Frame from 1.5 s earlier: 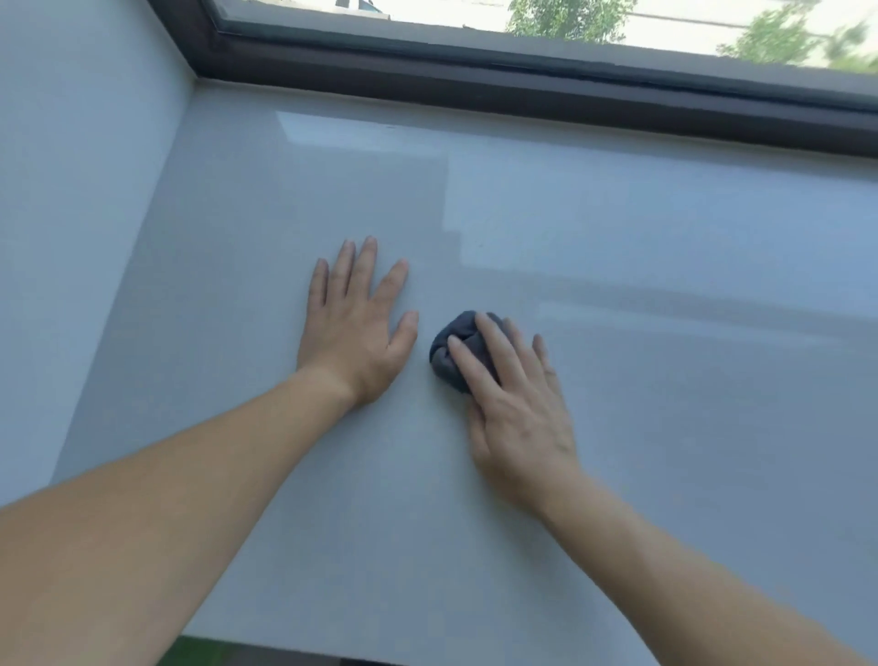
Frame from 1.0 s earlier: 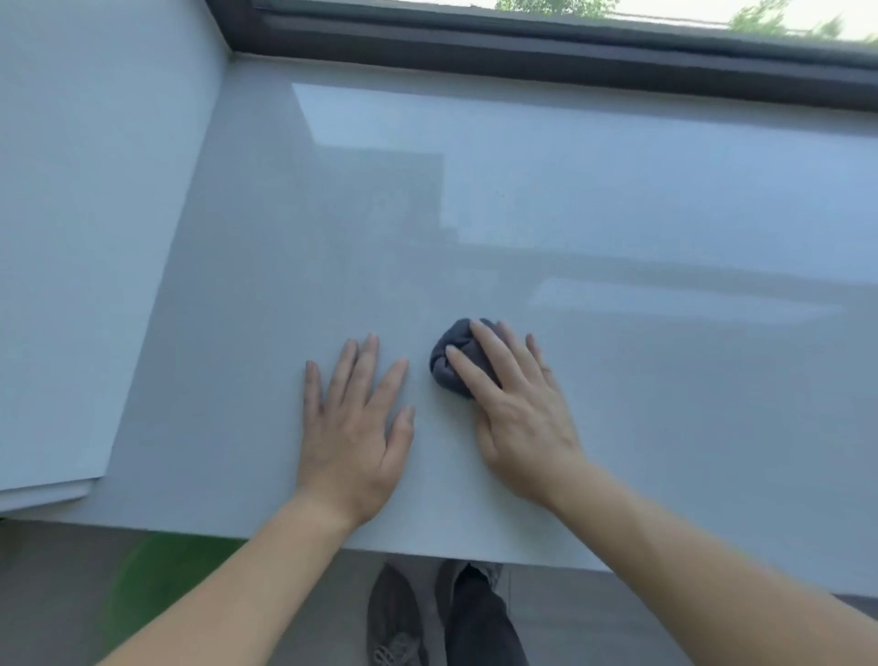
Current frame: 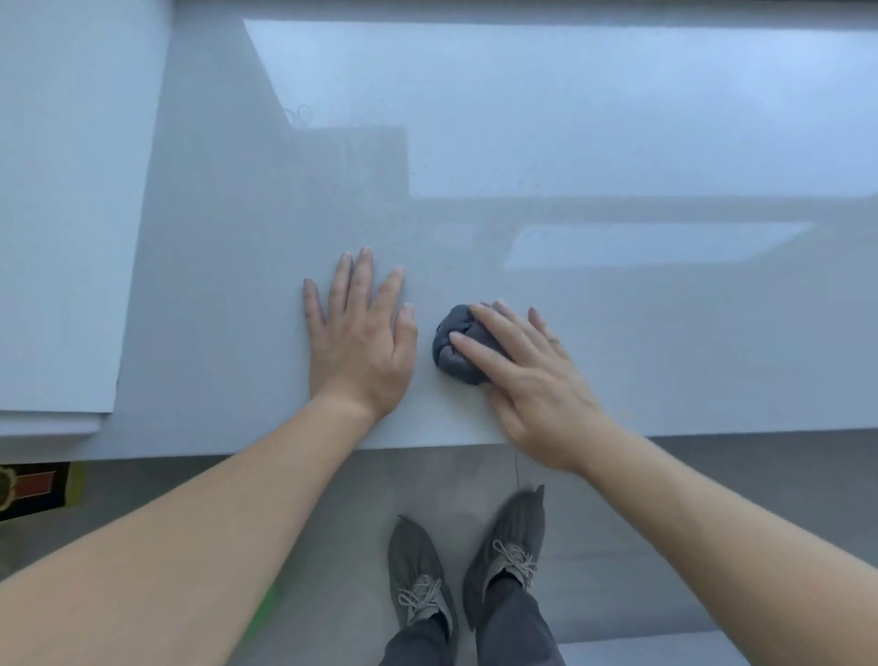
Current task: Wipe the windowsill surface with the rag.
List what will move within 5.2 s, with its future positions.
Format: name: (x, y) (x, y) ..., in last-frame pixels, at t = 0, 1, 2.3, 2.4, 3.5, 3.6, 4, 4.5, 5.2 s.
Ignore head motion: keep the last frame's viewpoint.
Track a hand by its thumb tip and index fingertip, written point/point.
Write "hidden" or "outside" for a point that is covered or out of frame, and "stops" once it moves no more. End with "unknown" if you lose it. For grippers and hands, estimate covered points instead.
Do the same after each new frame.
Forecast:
dark gray balled-up rag: (471, 343) (592, 321) (600, 140) (604, 129) (516, 97) (558, 52) (534, 32) (576, 6) (598, 45)
left hand: (402, 306)/(393, 268) (410, 316)/(389, 271) (479, 270)/(455, 226) (479, 271)/(456, 227) (469, 117)/(443, 77) (469, 115)/(443, 75) (468, 119)/(441, 77) (469, 117)/(444, 77) (490, 114)/(468, 86)
right hand: (495, 380)/(461, 332) (591, 361)/(590, 305) (600, 172)/(592, 125) (595, 161)/(593, 111) (528, 126)/(505, 88) (564, 81)/(555, 39) (541, 60)/(532, 17) (575, 33)/outside (599, 74)/(593, 32)

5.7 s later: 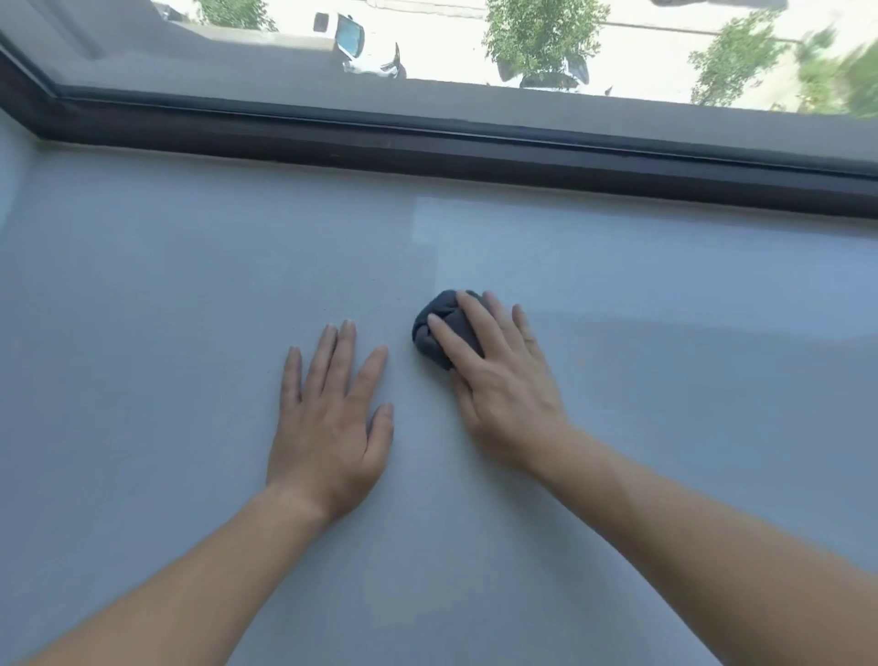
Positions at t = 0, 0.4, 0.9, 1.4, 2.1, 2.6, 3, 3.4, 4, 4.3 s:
dark gray balled-up rag: (450, 328) (475, 328) (449, 431) (456, 451) (552, 406) (490, 499) (543, 513) (491, 589) outside (657, 596)
left hand: (383, 406)/(375, 350) (383, 404)/(375, 346) (389, 405)/(377, 347) (387, 410)/(374, 353) (358, 578)/(343, 498) (353, 590)/(348, 506) (354, 606)/(363, 523) (360, 610)/(363, 520) (420, 642)/(415, 543) (447, 576)/(437, 503)
right hand: (463, 368)/(440, 313) (480, 371)/(467, 316) (469, 479)/(437, 418) (470, 505)/(443, 444) (531, 439)/(543, 384) (480, 543)/(486, 477) (527, 554)/(540, 490) (486, 643)/(482, 571) outside (638, 640)/(660, 573)

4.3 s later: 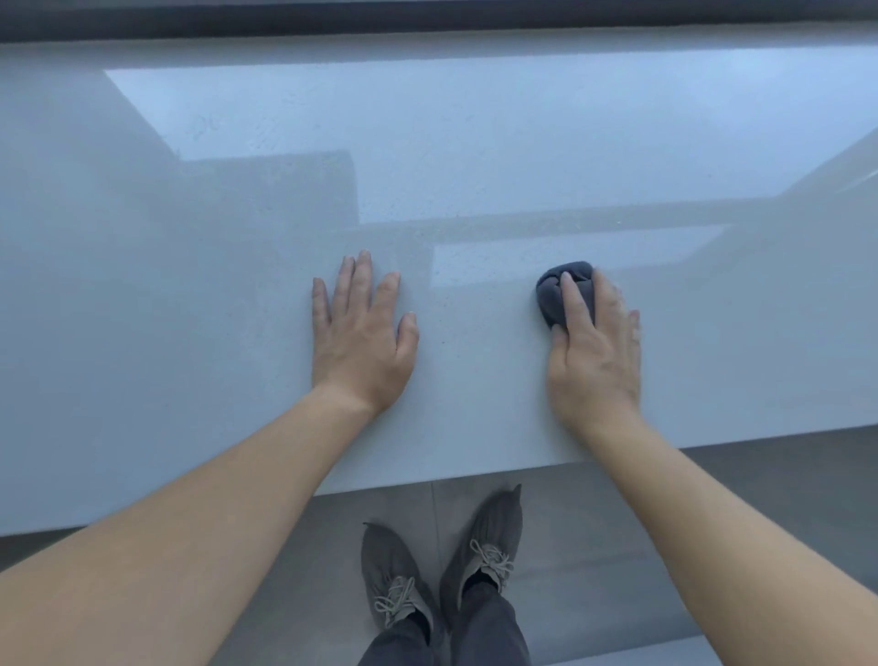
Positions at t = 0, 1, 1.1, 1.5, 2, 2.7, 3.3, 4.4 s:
dark gray balled-up rag: (569, 295) (478, 203) (473, 213) (467, 190) (483, 106) (411, 58) (512, 66) (556, 129)
left hand: (405, 312)/(388, 269) (430, 284)/(404, 240) (431, 282)/(405, 241) (417, 231)/(405, 218) (409, 141)/(390, 109) (409, 143)/(391, 115) (409, 142)/(390, 110) (485, 208)/(454, 178)
right hand: (562, 333)/(569, 280) (486, 235)/(469, 188) (489, 247)/(462, 206) (486, 227)/(456, 183) (497, 133)/(477, 92) (412, 83)/(400, 43) (520, 88)/(507, 54) (560, 165)/(548, 115)

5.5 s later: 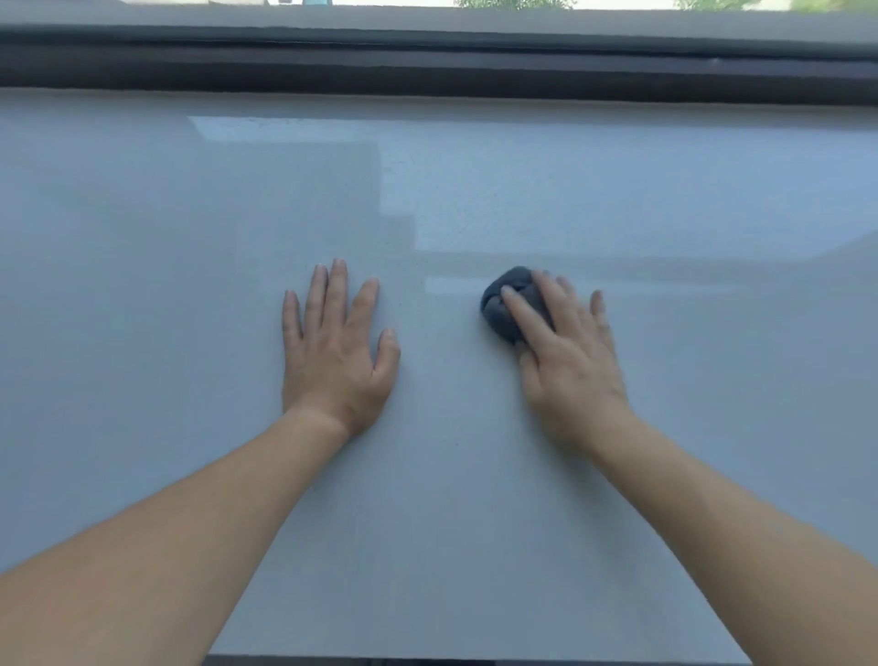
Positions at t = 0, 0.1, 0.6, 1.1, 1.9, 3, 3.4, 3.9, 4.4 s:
dark gray balled-up rag: (517, 305) (566, 273) (515, 372) (458, 492) (613, 502) (586, 339) (586, 304) (578, 215) (651, 121)
left hand: (384, 331)/(364, 278) (384, 331)/(364, 278) (381, 338)/(355, 271) (382, 451)/(377, 386) (464, 442)/(463, 375) (501, 401)/(479, 338) (501, 403)/(478, 341) (498, 314)/(474, 277) (494, 243)/(473, 192)
right hand: (531, 346)/(514, 290) (561, 310)/(565, 254) (511, 417)/(509, 355) (469, 544)/(452, 477) (599, 546)/(607, 482) (602, 377)/(583, 323) (600, 340)/(576, 291) (589, 247)/(572, 201) (640, 152)/(652, 106)

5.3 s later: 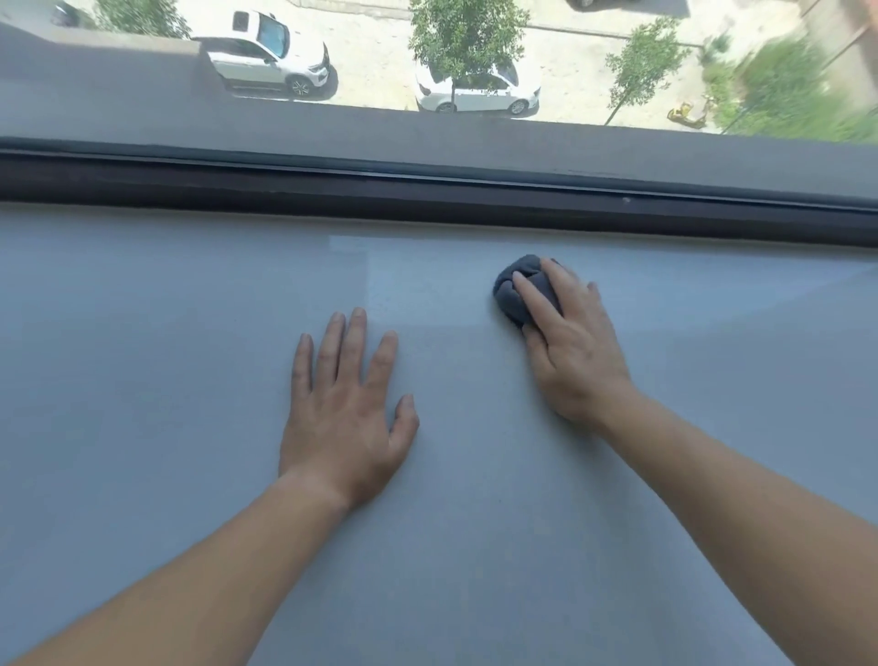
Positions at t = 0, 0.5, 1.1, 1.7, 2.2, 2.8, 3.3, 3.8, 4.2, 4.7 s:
dark gray balled-up rag: (530, 291) (585, 300) (609, 347) (516, 501) (528, 596) (595, 585) outside (650, 651) (704, 551) (642, 472)
left hand: (402, 395)/(381, 334) (401, 395)/(380, 333) (416, 435)/(398, 377) (442, 542)/(414, 465) (444, 537)/(415, 461) (442, 627)/(431, 550) outside/(431, 595) (476, 613)/(472, 549) (535, 503)/(517, 437) (553, 527)/(524, 450)
right hand: (533, 324)/(523, 280) (590, 333)/(580, 287) (595, 381)/(602, 327) (534, 554)/(503, 491) (556, 655)/(517, 590) (608, 634)/(589, 567) outside/(628, 646) outside/(651, 633) (686, 587)/(695, 526) (646, 518)/(635, 454)

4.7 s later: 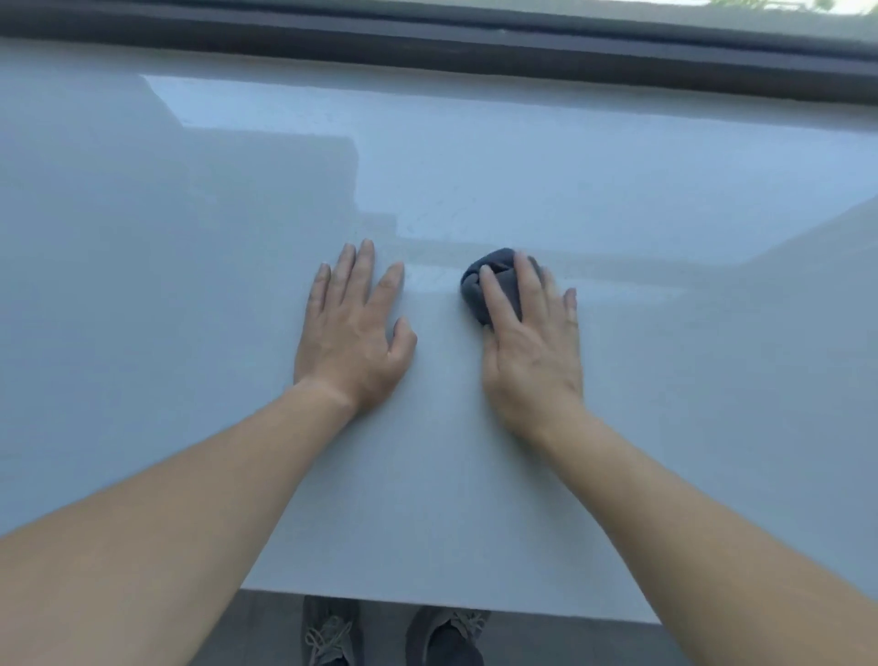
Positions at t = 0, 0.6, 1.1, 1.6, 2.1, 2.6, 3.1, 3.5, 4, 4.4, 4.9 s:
dark gray balled-up rag: (499, 286) (496, 229) (577, 130) (524, 90) (587, 111) (570, 161) (591, 184) (574, 244) (621, 276) (613, 344) (636, 412)
left hand: (400, 319)/(391, 260) (408, 324)/(398, 267) (440, 198)/(430, 156) (447, 199)/(430, 151) (449, 196)/(431, 148) (452, 197)/(433, 149) (450, 194)/(433, 150) (445, 217)/(427, 175) (491, 373)/(467, 315) (501, 377)/(475, 317) (501, 379)/(475, 316)
right hand: (501, 331)/(493, 268) (510, 261)/(493, 210) (572, 163)/(574, 114) (524, 122)/(523, 71) (572, 140)/(584, 95) (573, 193)/(567, 149) (597, 220)/(588, 171) (585, 284)/(568, 230) (631, 319)/(618, 264) (635, 387)/(610, 331) (652, 462)/(632, 398)

